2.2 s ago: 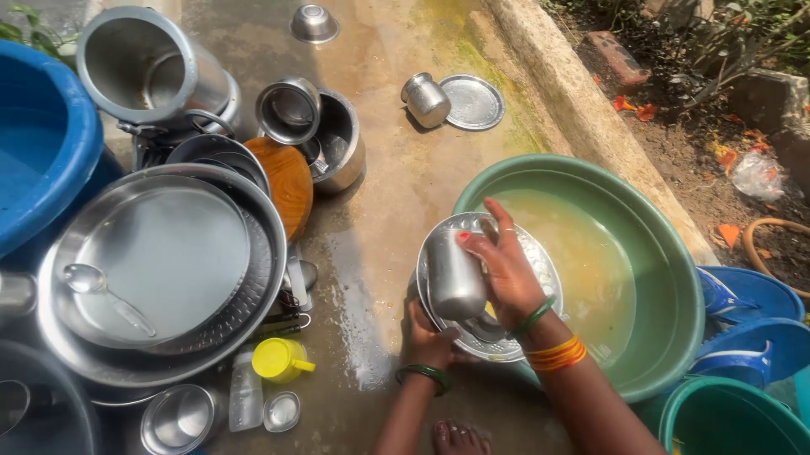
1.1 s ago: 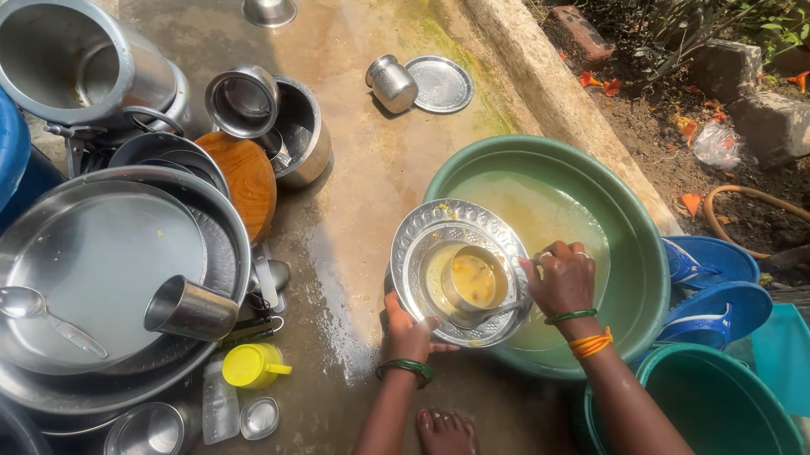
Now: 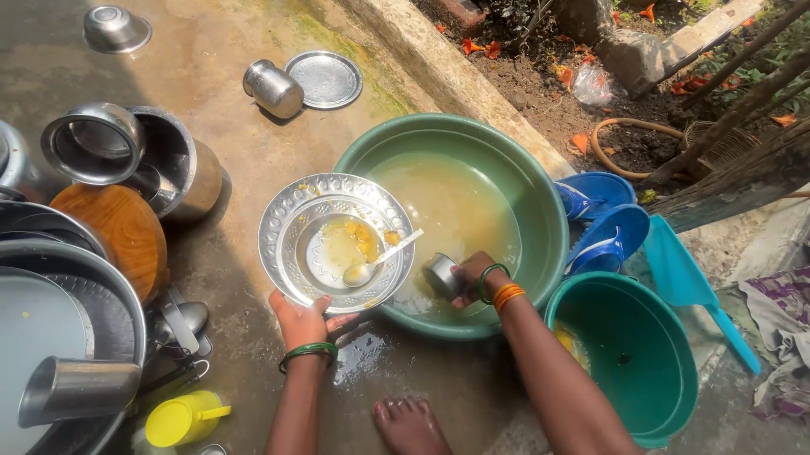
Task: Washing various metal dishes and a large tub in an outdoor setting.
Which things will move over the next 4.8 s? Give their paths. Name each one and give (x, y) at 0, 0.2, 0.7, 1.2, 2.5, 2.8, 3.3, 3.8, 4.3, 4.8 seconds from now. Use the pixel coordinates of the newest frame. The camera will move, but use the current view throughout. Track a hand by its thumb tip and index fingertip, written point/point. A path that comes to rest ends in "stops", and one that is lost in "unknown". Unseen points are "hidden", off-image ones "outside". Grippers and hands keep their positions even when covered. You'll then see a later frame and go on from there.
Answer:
small straight-sided steel bowl: (443, 277) (458, 250) (475, 242) (69, 283) (19, 360) stops
steel spoon: (378, 260) (376, 260) (380, 259) (408, 254) hidden (293, 209) (43, 348) stops
large steel plate with embossed rim: (337, 243) (332, 244) (335, 244) (345, 244) (334, 251) (317, 263) (329, 254) (369, 259) (663, 290) (591, 233)
small deep patterned steel plate: (339, 250) (336, 251) (338, 251) (343, 251) (336, 259) (321, 268) (329, 261) (383, 265) (666, 303) (656, 322)
left hand: (326, 298)/(292, 281) (323, 301)/(290, 281) (324, 302)/(292, 283) (302, 310)/(267, 296) (318, 305)/(285, 290) (311, 309)/(278, 293) (315, 307)/(282, 287) (303, 257)/(308, 249) (615, 280)/(624, 261) (527, 230)/(537, 213)
right hand: (451, 265)/(451, 274) (467, 273)/(464, 271) (490, 257)/(479, 254) (51, 313)/(56, 307) (455, 269)/(453, 268) (312, 249)/(306, 237) (273, 242)/(246, 230) (355, 225)/(344, 217) (701, 282)/(697, 272) (726, 350)/(718, 343)

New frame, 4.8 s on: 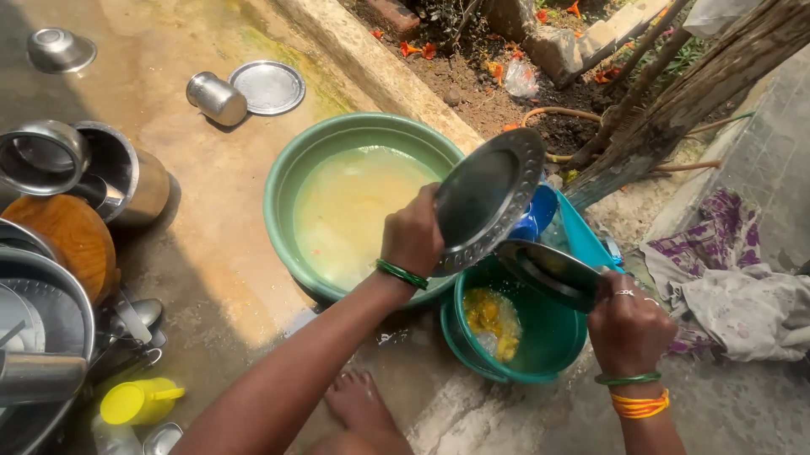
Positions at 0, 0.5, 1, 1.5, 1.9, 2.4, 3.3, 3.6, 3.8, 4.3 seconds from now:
large steel plate with embossed rim: (486, 201) (365, 244) (365, 249) (337, 221) (291, 155) (357, 235) (215, 158) (77, 224) outside outside
small deep patterned steel plate: (554, 274) (408, 206) (370, 232) (370, 229) (417, 188) (411, 219) (334, 153) (141, 131) (17, 117) outside
left hand: (433, 205)/(439, 188) (354, 263)/(347, 269) (328, 251)/(325, 256) (300, 194)/(290, 192) (270, 155)/(261, 144) (330, 251)/(312, 245) (142, 173)/(129, 176) outside outside outside
right hand: (608, 290)/(601, 284) (420, 230)/(438, 224) (396, 232)/(401, 237) (390, 250)/(392, 250) (435, 203)/(448, 188) (418, 246)/(425, 241) (371, 168)/(370, 149) (197, 147)/(207, 125) (84, 145)/(98, 118) outside

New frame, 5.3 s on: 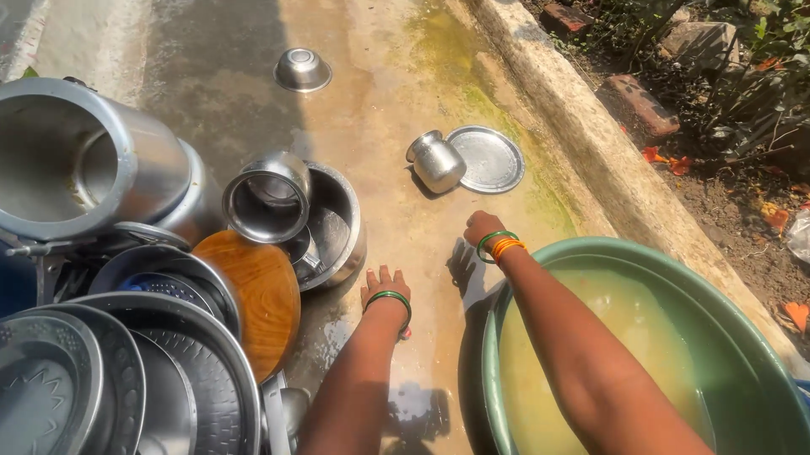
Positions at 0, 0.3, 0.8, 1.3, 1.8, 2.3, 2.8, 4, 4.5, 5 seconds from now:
perforated steel lid: (485, 159) (485, 159) (485, 159) (454, 293) (367, 222) (168, 305) outside outside stops
small steel pot with flared rim: (435, 162) (435, 162) (411, 170) (415, 178) (431, 218) (310, 358) outside hidden hidden outside
large green plastic tub: (639, 367) (639, 367) (639, 367) (639, 367) (639, 367) (639, 367) (639, 367) (613, 404) (591, 385) (604, 374)
left hand: (397, 325)/(394, 269) (389, 298)/(393, 273) (435, 314)/(431, 239) (430, 296)/(431, 284) (365, 264)/(354, 244) (65, 394)/(57, 359) outside outside outside outside
right hand: (469, 229)/(470, 224) (466, 210)/(470, 193) (423, 198)/(433, 189) (447, 185)/(439, 184) (467, 215)/(448, 215) (322, 401)/(318, 389) outside outside outside outside

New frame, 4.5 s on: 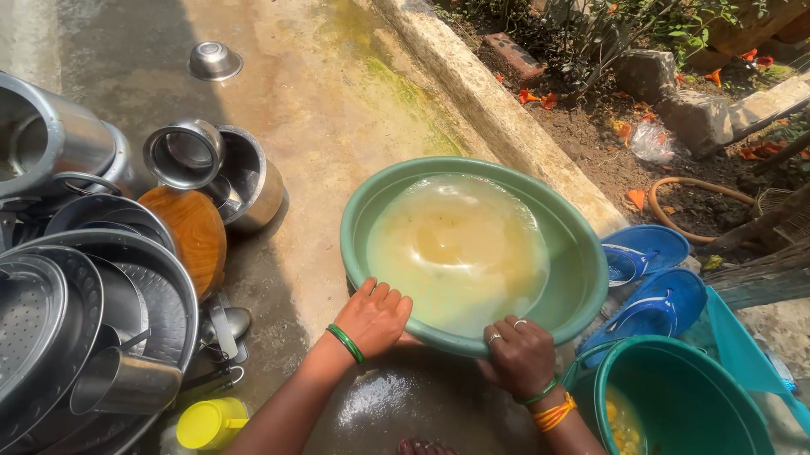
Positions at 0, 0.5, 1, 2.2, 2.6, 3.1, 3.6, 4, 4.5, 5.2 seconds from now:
large green plastic tub: (473, 257) (480, 244) (476, 252) (476, 241) (476, 240) (476, 238) (477, 235) (477, 232) stops
left hand: (421, 338)/(395, 312) (405, 330)/(374, 303) (392, 308)/(381, 303) (411, 306)/(382, 275) (406, 284)/(382, 267) (393, 267)/(382, 260) (416, 274)/(386, 246) (419, 269)/(386, 240) (420, 257)/(388, 229) (424, 244)/(391, 220)
right hand: (483, 359)/(492, 338) (464, 339)/(472, 322) (466, 351)/(475, 331) (471, 321)/(480, 299) (471, 312)/(482, 292) (469, 301)/(484, 286) (472, 287)/(488, 271) (471, 274)/(491, 263) (471, 263)/(492, 246) (472, 247)/(499, 236)

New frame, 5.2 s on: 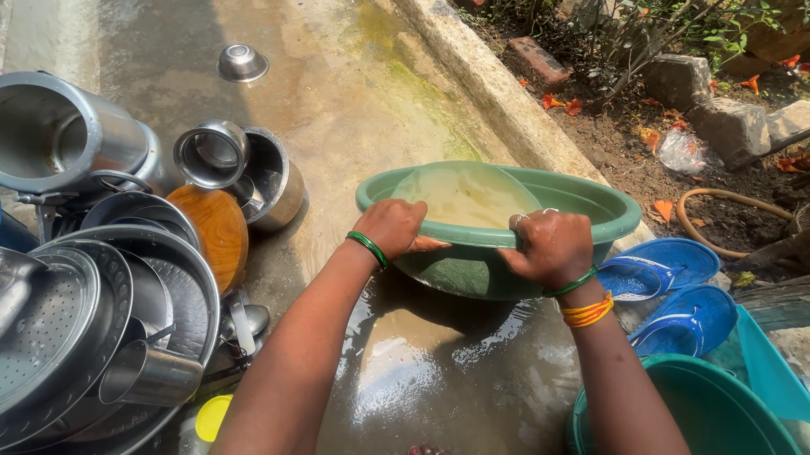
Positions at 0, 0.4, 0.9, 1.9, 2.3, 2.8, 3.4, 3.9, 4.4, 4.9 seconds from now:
large green plastic tub: (497, 227) (497, 225) (499, 222) (503, 215) (506, 213) (502, 209) (499, 201) (495, 195) (493, 184) (489, 181)
left hand: (445, 245)/(413, 220) (447, 239)/(414, 215) (451, 231)/(417, 209) (470, 224)/(430, 208) (485, 227)/(443, 213) (491, 228)/(447, 217) (488, 218)/(445, 212) (488, 219)/(444, 212) (482, 205)/(439, 202) (477, 201)/(435, 197)
right hand: (494, 249)/(522, 239) (497, 241)/(524, 233) (501, 231)/(525, 222) (518, 212)/(543, 203) (536, 214)/(554, 194) (533, 207)/(553, 186) (530, 197)/(545, 171) (527, 197)/(542, 172) (522, 180)/(536, 156) (519, 176)/(527, 148)

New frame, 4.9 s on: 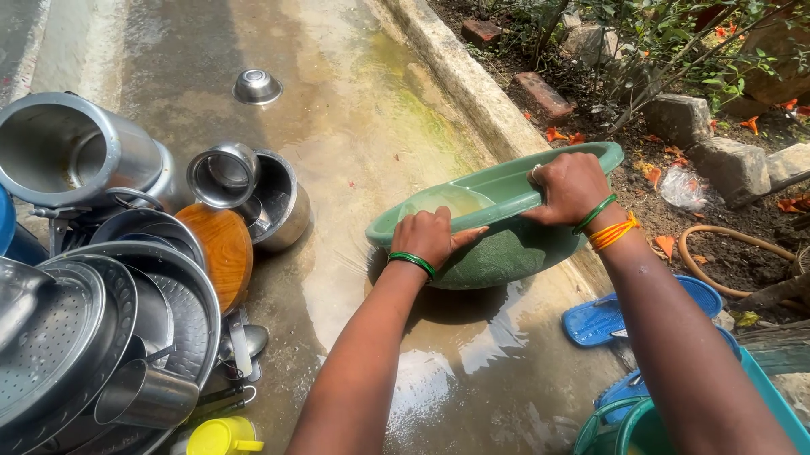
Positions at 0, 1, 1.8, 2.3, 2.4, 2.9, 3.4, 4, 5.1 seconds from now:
large green plastic tub: (495, 215) (492, 215) (463, 316) (445, 387) (457, 391) outside outside outside (752, 380)
left hand: (483, 234)/(442, 227) (480, 227)/(439, 223) (380, 310)/(356, 277) (337, 363)/(330, 345) (342, 360)/(338, 344) (444, 278)/(399, 213) outside unknown
right hand: (525, 211)/(533, 184) (522, 208)/(532, 181) (393, 373)/(415, 361) outside outside outside outside outside outside

